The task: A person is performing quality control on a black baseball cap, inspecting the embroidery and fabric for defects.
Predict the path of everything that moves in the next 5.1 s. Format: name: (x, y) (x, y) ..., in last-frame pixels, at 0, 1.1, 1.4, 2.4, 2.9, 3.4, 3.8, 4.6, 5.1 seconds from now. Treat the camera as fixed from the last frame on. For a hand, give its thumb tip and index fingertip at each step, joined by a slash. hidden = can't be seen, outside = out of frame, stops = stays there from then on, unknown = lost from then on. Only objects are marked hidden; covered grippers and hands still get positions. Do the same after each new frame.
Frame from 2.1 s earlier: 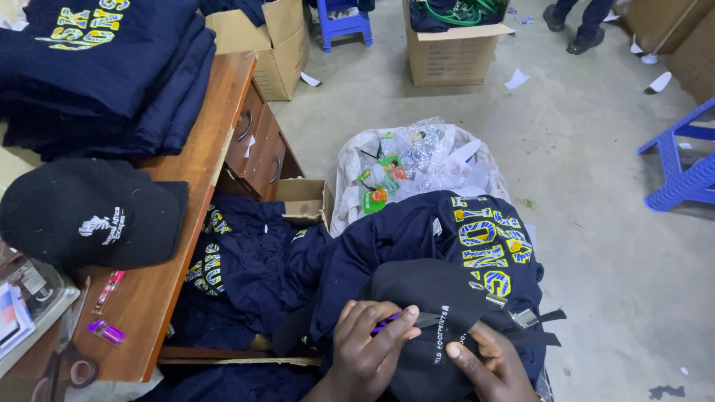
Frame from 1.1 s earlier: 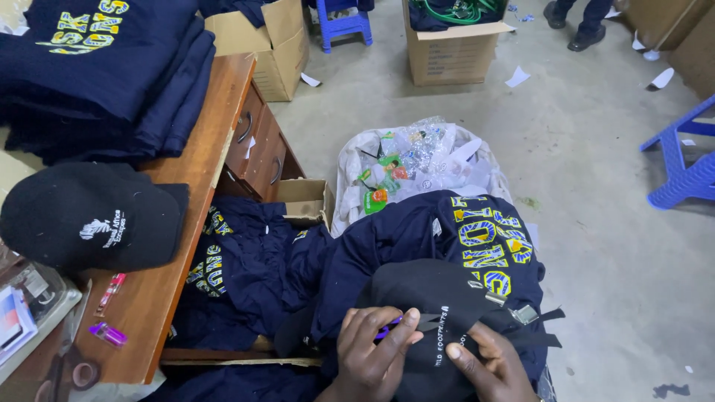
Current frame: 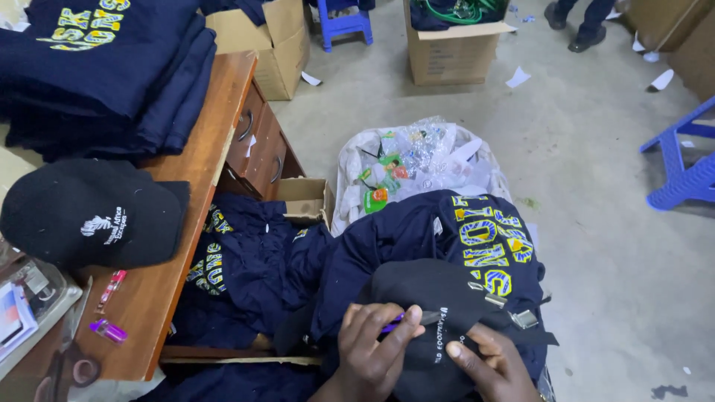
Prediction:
black baseball cap with white lettering: (431, 322) (435, 319) (439, 318) (439, 320) (439, 321) (441, 321) (434, 315) (339, 306) (303, 298)
black baseball cap with white lettering: hidden hidden hidden hidden hidden hidden hidden (481, 296) (451, 301)
left hand: (420, 320)/(417, 313) (425, 322)/(421, 312) (424, 334)/(423, 313) (425, 325)/(427, 318) (424, 324)/(426, 316) (426, 326)/(425, 316) outside (272, 293)/(288, 295) (288, 285)/(293, 269)
right hand: (449, 346)/(432, 318) (455, 345)/(434, 316) (459, 339)/(439, 315) (458, 339)/(438, 324) (460, 338)/(439, 320) (461, 338)/(440, 320) (431, 356)/(427, 303) (525, 298)/(513, 287) (480, 304)/(500, 262)

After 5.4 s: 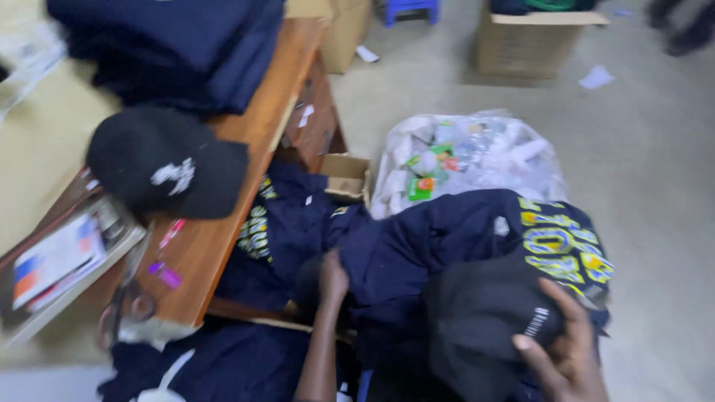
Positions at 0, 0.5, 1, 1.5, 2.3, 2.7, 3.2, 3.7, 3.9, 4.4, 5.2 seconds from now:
black baseball cap with white lettering: (313, 288) (354, 294) stops
black baseball cap with white lettering: (492, 324) (494, 316) (488, 307) (505, 308) (495, 306) (500, 310) stops
purple-handled thread snips: hidden (449, 335) (466, 319) (488, 351) (510, 349) (514, 352) (510, 351) stops
left hand: (338, 260)/(344, 248) (444, 326)/(471, 289) (462, 304)/(472, 280) (509, 369)/(498, 303) (507, 359)/(516, 328) (514, 363)/(518, 330) (510, 362)/(515, 330) (507, 348)/(509, 328) (505, 345)/(509, 332) (509, 355)/(512, 330) (510, 351)/(512, 331)
right hand: (518, 340)/(542, 284) (522, 322)/(582, 268) (536, 323)/(573, 276) (536, 335)/(536, 346) (536, 335)/(529, 350) (541, 337)/(529, 359) (538, 339)/(527, 360) (535, 341)/(523, 358) (535, 339)/(519, 354) (539, 344)/(517, 351) (538, 345)/(516, 356)

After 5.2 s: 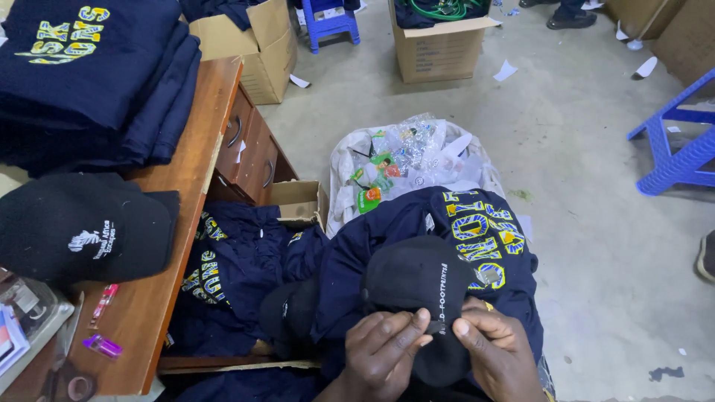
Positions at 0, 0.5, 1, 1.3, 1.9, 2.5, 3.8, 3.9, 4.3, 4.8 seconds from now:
right hand: (456, 321)/(442, 336) (459, 320)/(441, 329) (457, 326)/(455, 346) (457, 325)/(446, 338) (457, 325)/(449, 333) (456, 323)/(447, 336) (454, 332)/(446, 334) (454, 331)/(444, 328) (450, 331)/(450, 338) (451, 333)/(435, 325)

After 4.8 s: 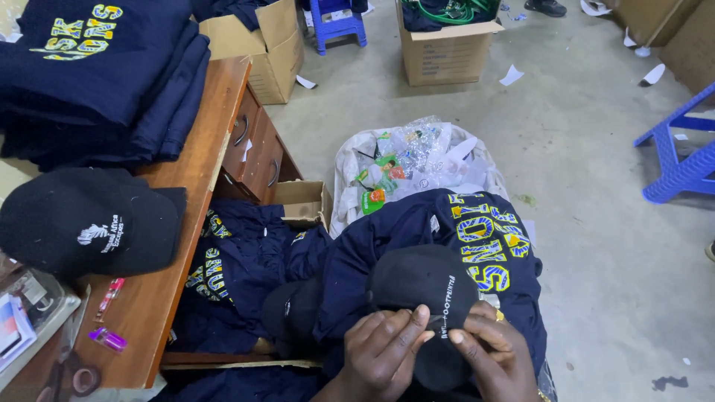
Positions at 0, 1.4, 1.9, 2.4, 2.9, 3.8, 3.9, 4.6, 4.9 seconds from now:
left hand: (430, 329)/(423, 310) (426, 326)/(425, 314) (424, 332)/(423, 315) (424, 337)/(419, 315) (426, 344)/(422, 315) (423, 345)/(422, 317) (423, 344)/(422, 316) (427, 337)/(424, 315) (422, 336)/(424, 316)

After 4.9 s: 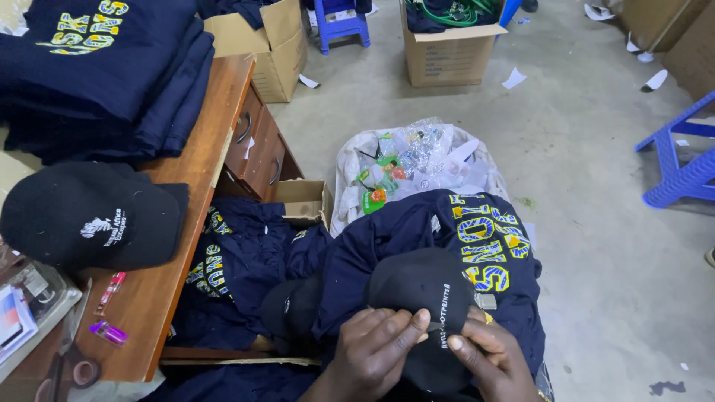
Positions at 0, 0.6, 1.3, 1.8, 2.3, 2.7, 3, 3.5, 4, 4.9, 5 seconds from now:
right hand: (451, 339)/(428, 322) (453, 339)/(431, 320) (449, 335)/(430, 312) (450, 337)/(428, 314) (452, 338)/(440, 330) (451, 340)/(433, 313) (452, 340)/(433, 313) (449, 340)/(429, 312) (449, 340)/(430, 316) (451, 344)/(443, 348) (448, 343)/(431, 333)

